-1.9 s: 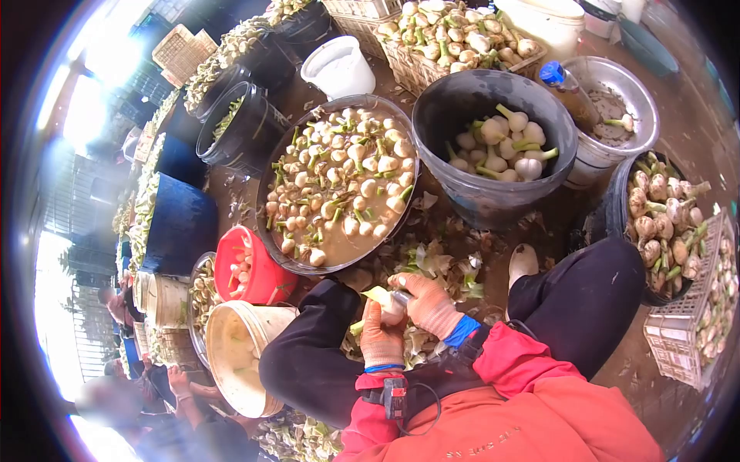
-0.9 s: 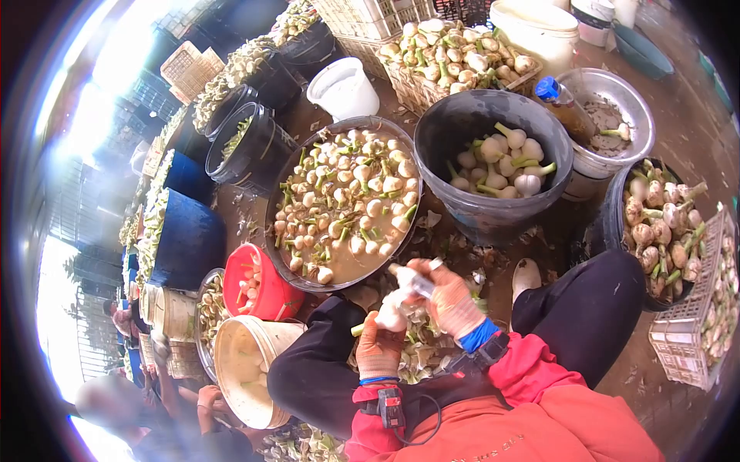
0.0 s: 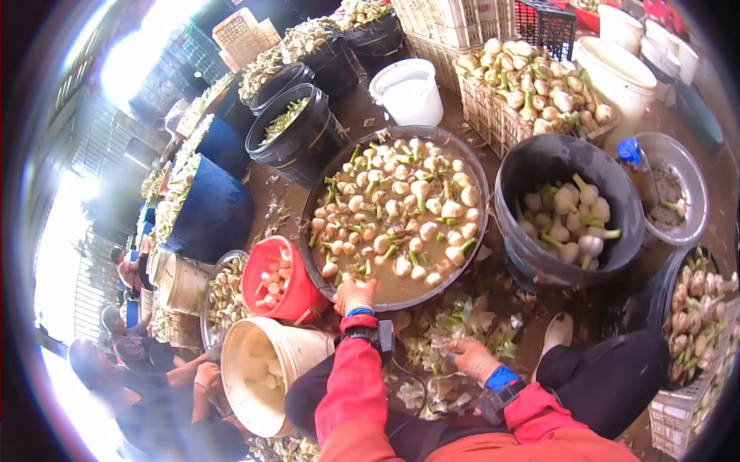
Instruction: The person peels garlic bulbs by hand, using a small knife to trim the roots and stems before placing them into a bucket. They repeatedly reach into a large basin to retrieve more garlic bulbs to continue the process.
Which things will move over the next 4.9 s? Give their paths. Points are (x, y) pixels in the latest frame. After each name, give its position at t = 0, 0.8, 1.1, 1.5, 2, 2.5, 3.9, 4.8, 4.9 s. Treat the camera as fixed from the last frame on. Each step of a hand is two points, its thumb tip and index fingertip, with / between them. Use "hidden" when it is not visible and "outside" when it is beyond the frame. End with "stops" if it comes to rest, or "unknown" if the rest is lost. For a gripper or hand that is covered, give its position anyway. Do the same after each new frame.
small knife: (452, 357) (472, 318) (474, 340) (467, 355) (469, 350) (463, 356) (524, 312) (451, 349) (451, 347)
garlic bulb with green stem: hidden (454, 319) (465, 347) (449, 359) (441, 358) (428, 352) (401, 351) hidden hidden
left hand: (372, 283)/(350, 279) (467, 330)/(457, 303) (473, 354)/(459, 323) (456, 368)/(445, 342) (411, 354)/(442, 349) (401, 344)/(416, 339) (380, 354)/(394, 345) (412, 286)/(399, 281) (418, 286)/(409, 279)
right hand: (452, 356)/(446, 346) (473, 319)/(470, 294) (469, 337)/(466, 319) (466, 354)/(457, 332) (465, 352)/(460, 336) (457, 354)/(452, 336) (519, 309)/(520, 291) (449, 350)/(443, 342) (445, 342)/(445, 338)

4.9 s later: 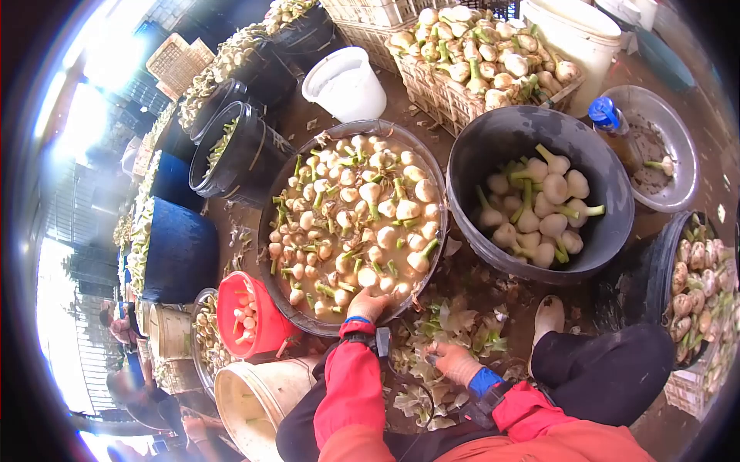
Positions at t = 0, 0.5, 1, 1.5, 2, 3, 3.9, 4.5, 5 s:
small knife: (432, 359) (437, 358) (445, 365) (438, 379) (444, 377) (445, 374) (462, 325) (441, 367) (415, 388)
garlic bulb with green stem: (376, 293) (418, 376) (425, 393) (422, 393) (426, 390) (414, 385) (400, 404) (398, 405) (398, 389)
left hand: (386, 300)/(377, 292) (409, 383)/(400, 357) (441, 406)/(393, 368) (435, 408)/(384, 369) (425, 407)/(390, 371) (390, 372)/(428, 374) (385, 400)/(383, 384) (366, 401)/(384, 395) (383, 383)/(381, 377)
right hand: (424, 357)/(426, 350) (433, 359)/(426, 339) (442, 367)/(428, 351) (434, 383)/(425, 363) (437, 380)/(430, 361) (438, 376)/(429, 358) (462, 332)/(460, 323) (443, 373)/(433, 349) (414, 393)/(409, 367)

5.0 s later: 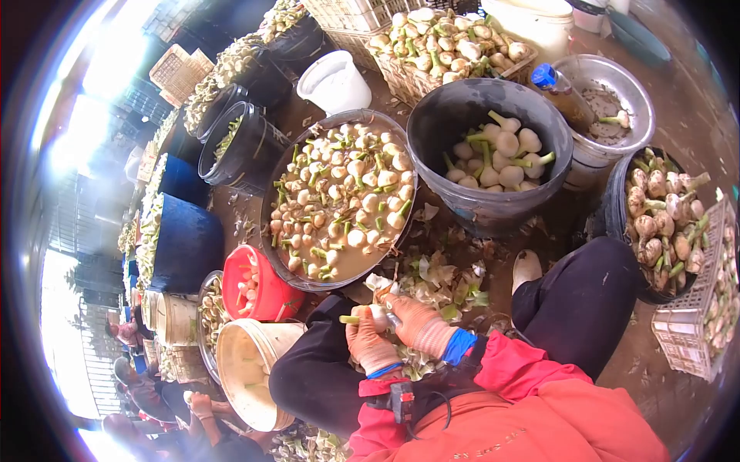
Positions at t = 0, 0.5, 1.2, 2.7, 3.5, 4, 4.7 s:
small knife: (391, 315) (391, 315) (423, 320) (417, 296) (408, 302) (410, 307) (417, 300)
garlic bulb with green stem: (376, 318) (377, 317) (254, 337) hidden hidden hidden hidden
garlic bulb with green stem: hidden hidden hidden (402, 306) (391, 314) (387, 313) (390, 320)
left hand: (362, 310)/(361, 307) (361, 311)/(361, 308) (240, 356)/(250, 324) (411, 313)/(390, 291) (368, 318)/(382, 308) (356, 308)/(380, 307) (361, 312)/(376, 308)
right hand: (389, 320)/(384, 295) (393, 321)/(384, 300) (438, 324)/(415, 315) (410, 295)/(406, 285) (409, 306)/(397, 295) (402, 306)/(396, 296) (408, 298)/(405, 290)

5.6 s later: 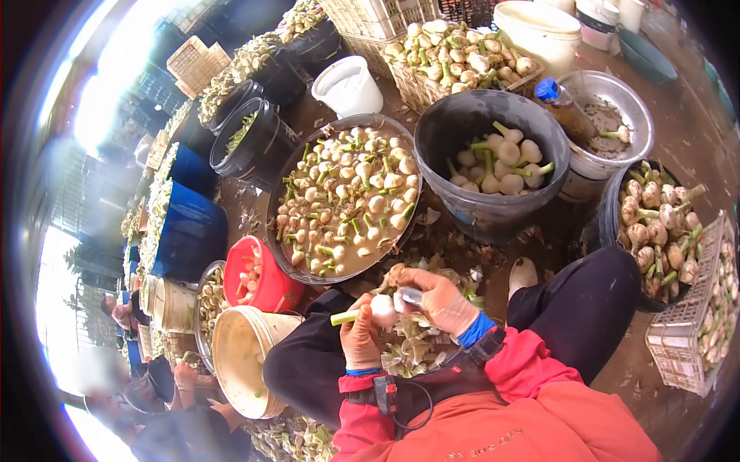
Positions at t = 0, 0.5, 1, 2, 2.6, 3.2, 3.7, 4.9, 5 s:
small knife: (410, 297) (400, 303) (402, 321) (408, 299) (410, 290) (410, 291) (421, 282) (426, 274) (446, 257)
garlic bulb with green stem: (382, 311) (390, 309) (355, 313) hidden hidden hidden hidden hidden hidden
garlic bulb with green stem: hidden hidden hidden (384, 238) (398, 299) (399, 298) (396, 289) (382, 308) (373, 309)
left hand: (370, 311)/(369, 301) (395, 312)/(382, 299) (335, 307)/(354, 296) (396, 241)/(385, 238) (412, 306)/(394, 278) (374, 295)/(405, 294) (374, 287)/(403, 290) (366, 310)/(368, 305) (350, 313)/(361, 306)
right hand: (406, 296)/(394, 280) (409, 304)/(398, 284) (403, 317)/(384, 286) (409, 300)/(407, 289) (404, 292)/(398, 271) (404, 289)/(400, 288) (420, 285)/(411, 267) (419, 267)/(417, 252) (444, 249)/(444, 234)

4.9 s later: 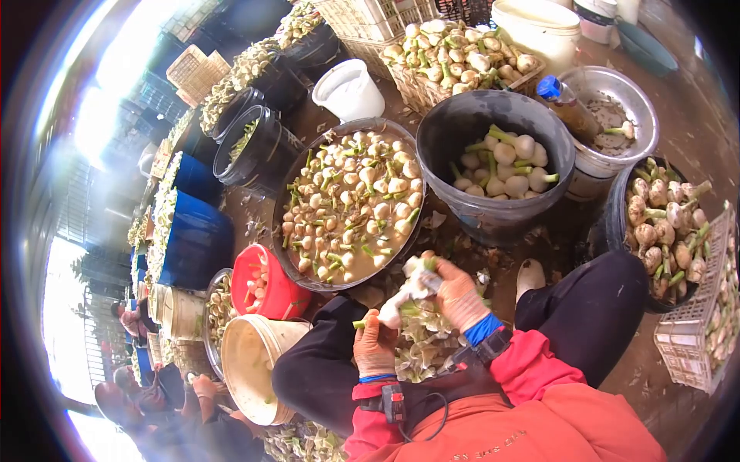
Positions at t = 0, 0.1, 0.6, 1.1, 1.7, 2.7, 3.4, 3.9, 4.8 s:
small knife: (431, 281) (451, 263) (417, 321) (414, 311) (411, 283) (409, 301) (420, 293) (401, 313) (411, 303)
garlic bulb with green stem: (388, 315) (379, 317) (230, 353) hidden hidden hidden hidden hidden hidden
garlic bulb with green stem: hidden hidden hidden (382, 253) (397, 290) (390, 307) (390, 313) (382, 321) (392, 308)
left hand: (373, 318)/(374, 312) (356, 321)/(367, 314) (248, 359)/(255, 314) (393, 255)/(377, 250) (403, 296)/(388, 275) (387, 308)/(376, 294) (372, 300)/(382, 298) (387, 316)/(369, 297) (390, 313)/(383, 305)
right hand: (425, 274)/(422, 258) (449, 255)/(449, 240) (422, 323)/(412, 311) (420, 310)/(410, 297) (409, 282)/(406, 267) (407, 303)/(401, 284) (415, 293)/(410, 270) (398, 317)/(389, 294) (410, 301)/(404, 280)

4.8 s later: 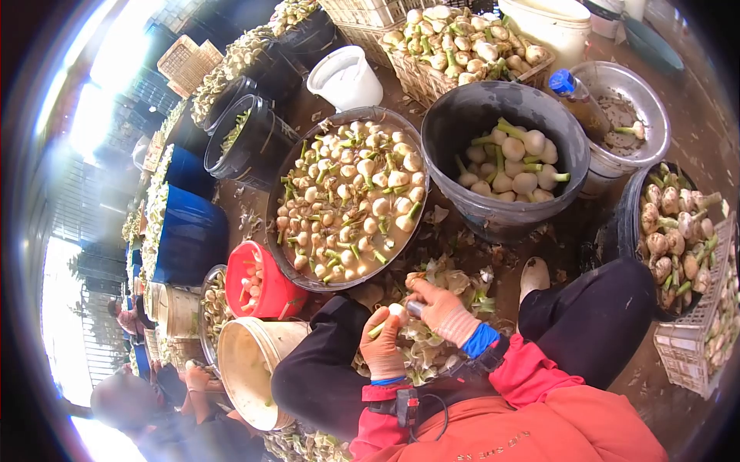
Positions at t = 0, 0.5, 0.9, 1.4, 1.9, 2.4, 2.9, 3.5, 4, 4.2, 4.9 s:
small knife: (415, 308) (425, 301) (429, 305) (424, 295) (418, 300) (421, 306) (421, 300) (414, 310) (417, 307) (422, 302) (431, 302)
garlic bulb with green stem: (395, 314) (399, 312) (229, 289) hidden hidden hidden hidden hidden hidden hidden hidden
garlic bulb with green stem: hidden hidden hidden (390, 235) (404, 305) (401, 315) (409, 315) (396, 316) (405, 329) (409, 320) (251, 292)
left hand: (393, 320)/(385, 311) (388, 319)/(386, 307) (303, 254)/(284, 254) (404, 237)/(396, 233) (424, 308)/(401, 287) (376, 311)/(408, 310) (420, 315)/(392, 294) (395, 312)/(403, 308) (408, 330)/(397, 303) (407, 321)/(398, 303) (253, 307)/(262, 289)
right hand: (414, 306)/(407, 283) (421, 305)/(415, 286) (429, 311)/(421, 299) (421, 296)/(419, 288) (412, 298)/(405, 278) (417, 308)/(406, 288) (416, 298)/(414, 282) (411, 306)/(403, 291) (410, 301)/(406, 307) (417, 303)/(409, 287) (427, 298)/(423, 292)

